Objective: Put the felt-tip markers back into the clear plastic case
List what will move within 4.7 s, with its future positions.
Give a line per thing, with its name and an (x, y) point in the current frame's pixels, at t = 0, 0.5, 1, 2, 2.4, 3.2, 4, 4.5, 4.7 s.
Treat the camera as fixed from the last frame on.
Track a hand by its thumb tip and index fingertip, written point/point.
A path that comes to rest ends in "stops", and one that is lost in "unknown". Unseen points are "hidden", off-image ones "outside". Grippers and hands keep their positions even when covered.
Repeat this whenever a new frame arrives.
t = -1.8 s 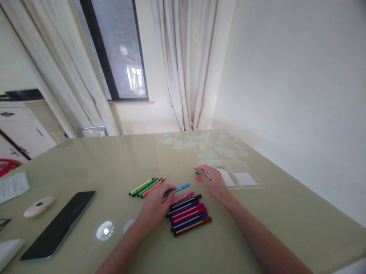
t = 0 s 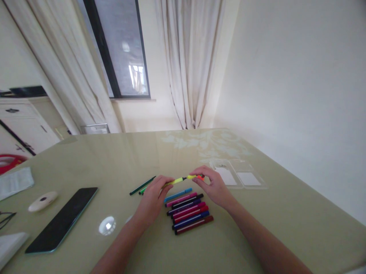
yellow marker: (174, 182) (179, 186) (178, 191) stops
dark green marker: (142, 186) (142, 186) (142, 186) (171, 184) (176, 184) (179, 187) (171, 187) stops
bright green marker: (143, 190) (143, 190) (143, 190) (143, 190) (143, 190) (143, 190) (153, 183) (152, 181) (166, 181)
yellow marker cap: (191, 177) (187, 185) hidden hidden hidden hidden hidden hidden hidden
dark green marker cap: (200, 172) (200, 172) (200, 172) (191, 176) (188, 181) hidden hidden hidden hidden
left hand: (172, 184)/(175, 182) (176, 187)/(181, 186) (173, 189)/(176, 193) (172, 185)/(174, 183) (174, 186)/(176, 185) (176, 188)/(178, 187) (152, 182)/(152, 182) (153, 180)/(153, 180) (166, 180)/(167, 179)
right hand: (193, 178)/(190, 175) (190, 185)/(188, 184) (206, 172)/(201, 171) (194, 178)/(190, 176) (191, 181)/(187, 179) (187, 186)/(185, 184) (206, 175)/(203, 176) (205, 176)/(202, 175) (197, 175)/(197, 173)

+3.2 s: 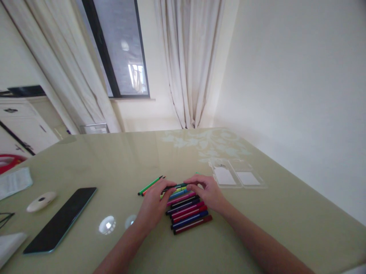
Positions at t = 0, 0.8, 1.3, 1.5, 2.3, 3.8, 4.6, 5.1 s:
dark green marker: (178, 186) (170, 186) stops
bright green marker: (150, 185) (151, 182) (150, 181) (164, 181) (176, 187) (175, 194) stops
orange marker: (147, 191) (147, 191) (147, 191) (147, 191) (147, 191) (152, 178) (176, 184) (175, 185)
bright green marker cap: (200, 173) (200, 173) (200, 170) (195, 173) (185, 184) hidden hidden hidden
orange marker cap: (200, 178) (200, 178) (200, 178) hidden hidden (193, 176) (189, 181) hidden
left hand: (174, 187)/(177, 187) (151, 182)/(151, 182) (152, 179)/(152, 180) (165, 180)/(165, 179) (176, 187)/(178, 187) (148, 178)/(150, 178) (172, 185)/(175, 186) (166, 178)/(170, 177)
right hand: (186, 185)/(184, 184) (205, 174)/(202, 175) (205, 175)/(201, 175) (196, 175)/(196, 173) (189, 183)/(187, 182) (193, 176)/(193, 177) (188, 182)/(187, 181) (185, 181)/(184, 181)

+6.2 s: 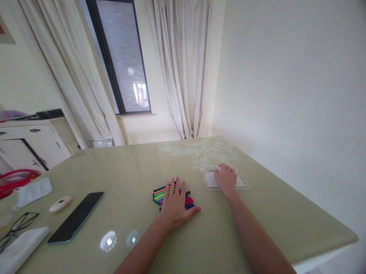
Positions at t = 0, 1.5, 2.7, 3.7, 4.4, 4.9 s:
brown marker: hidden (162, 197) (185, 186) (184, 193) stops
dark blue marker: (190, 206) hidden (147, 202) (147, 202) (147, 202) (161, 197)
red marker: (189, 202) hidden (147, 195) stops
magenta marker: (189, 199) hidden (147, 192) stops
clear plastic case: (225, 180) (196, 190) (195, 187) stops
left hand: (198, 207)/(185, 182) (168, 184)/(168, 189) (178, 195)/(178, 189) (186, 206)/(188, 198) (165, 185)/(167, 187) (171, 186)/(170, 191)
right hand: (218, 170)/(219, 166) (192, 179)/(193, 185) (186, 186)/(184, 176) (187, 194)/(185, 183) (189, 189)/(186, 190) (184, 182)/(183, 186)

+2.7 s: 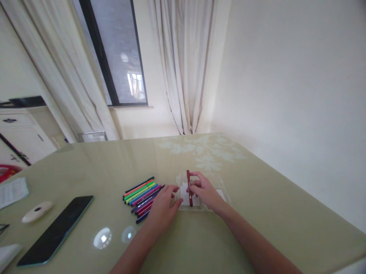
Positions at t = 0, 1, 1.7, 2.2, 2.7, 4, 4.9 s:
brown marker: (189, 188) (188, 196) stops
dark blue marker: (144, 216) (144, 216) (144, 216) (164, 205) (183, 196) (192, 199) (191, 197)
left hand: (181, 198)/(180, 191) (191, 211)/(193, 202) (166, 187)/(169, 189) (173, 189)/(172, 194) (176, 184)/(175, 182) (193, 220)/(193, 196) (192, 220)/(195, 201)
right hand: (190, 188)/(187, 176) (190, 196)/(187, 184) (193, 191)/(189, 192) (188, 184)/(187, 188) (181, 190)/(178, 200) (190, 192)/(190, 189) (191, 191)/(190, 193)

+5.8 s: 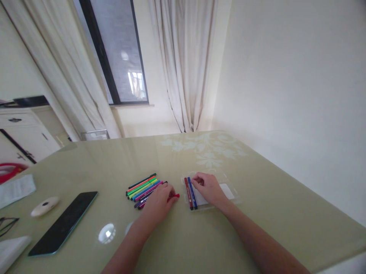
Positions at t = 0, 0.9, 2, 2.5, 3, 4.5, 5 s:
red marker: (170, 198) (199, 185) (197, 192) (193, 180) stops
magenta marker: (154, 198) (154, 198) (165, 189) (175, 195) (188, 194) (199, 192) (195, 180)
dark purple marker: (150, 196) (150, 196) (150, 196) (150, 196) (150, 196) (162, 187) (184, 188)
left hand: (176, 196)/(175, 198) (192, 199)/(189, 185) (164, 187)/(162, 188) (172, 177)/(172, 175) (180, 181)/(179, 177) (161, 189)/(161, 188) (182, 182)/(178, 182)
right hand: (192, 180)/(192, 183) (193, 181)/(194, 180) (193, 181)/(195, 185) (187, 182)/(189, 189) (184, 193)/(187, 191) (196, 180)/(197, 185) (182, 196)/(182, 197)

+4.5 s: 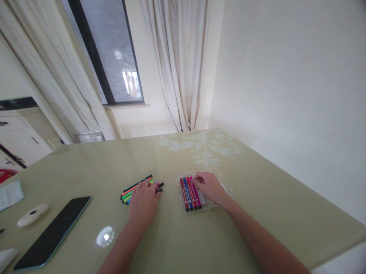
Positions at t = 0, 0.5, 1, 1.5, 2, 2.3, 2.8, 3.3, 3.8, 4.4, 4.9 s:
magenta marker: (196, 193) (191, 182) stops
dark purple marker: (157, 190) (179, 191) (199, 191) (197, 191) (197, 190) (197, 191) (198, 194) stops
black marker: (160, 185) (160, 185) (160, 185) (160, 185) (160, 185) (160, 185) (165, 193) (168, 208) (179, 203) (183, 204) (189, 189)
left hand: (157, 191)/(157, 190) (178, 184)/(174, 184) (196, 216)/(201, 197) (194, 216)/(201, 198) (195, 216)/(202, 200) (198, 217)/(202, 200) (166, 190)/(167, 192) (173, 195)/(171, 197) (176, 184)/(176, 187) (178, 183)/(176, 183) (182, 189)/(180, 183)
right hand: (193, 181)/(194, 185) (178, 198)/(179, 199) (195, 188)/(195, 183) (193, 190)/(193, 181) (196, 193)/(196, 185) (197, 192)/(196, 186) (196, 174)/(196, 177) (192, 176)/(191, 179) (186, 178)/(187, 188) (181, 190)/(183, 195) (187, 185)/(186, 183)

